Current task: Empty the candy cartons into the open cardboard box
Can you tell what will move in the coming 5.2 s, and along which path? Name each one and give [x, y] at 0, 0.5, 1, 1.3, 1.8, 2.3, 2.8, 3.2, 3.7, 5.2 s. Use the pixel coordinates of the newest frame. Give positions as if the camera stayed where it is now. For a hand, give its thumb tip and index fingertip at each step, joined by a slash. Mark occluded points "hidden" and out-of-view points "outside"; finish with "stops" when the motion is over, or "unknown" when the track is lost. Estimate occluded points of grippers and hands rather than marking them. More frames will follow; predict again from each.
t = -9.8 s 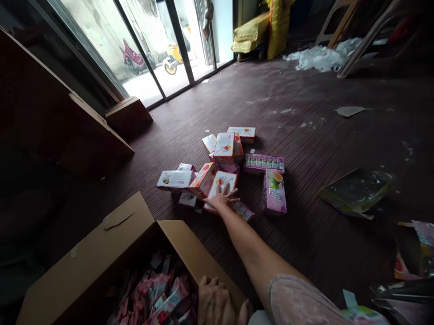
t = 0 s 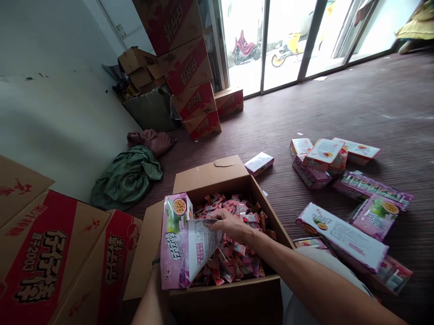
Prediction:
purple passion fruit candy carton: [184, 242] [198, 221] [209, 202] [203, 205] [207, 207] [215, 256] [215, 259] [203, 263] [229, 267] [217, 256]
right hand: [207, 226]/[215, 231] [222, 201]/[223, 188] [233, 197]/[230, 180] [224, 195]/[222, 181] [230, 190]/[226, 177] [209, 216]/[209, 208] [216, 258]/[218, 234] [217, 320]/[216, 293] [216, 233]/[215, 224] [221, 201]/[220, 213]

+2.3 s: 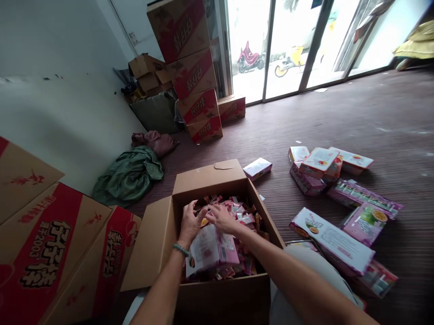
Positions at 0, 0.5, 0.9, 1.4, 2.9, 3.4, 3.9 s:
purple passion fruit candy carton: [209, 247] [209, 253] [197, 254] [221, 258] [210, 248] [196, 234] [214, 224]
left hand: [205, 207]/[197, 200] [192, 231]/[195, 242] [194, 236]/[191, 227] [206, 237]/[197, 215] [173, 212]/[176, 217] [170, 203]/[171, 214] [221, 257]/[229, 241]
right hand: [205, 212]/[206, 205] [209, 250]/[213, 230] [207, 302]/[208, 279] [210, 227]/[210, 220] [216, 197]/[215, 209] [213, 207]/[211, 214] [223, 201]/[226, 201]

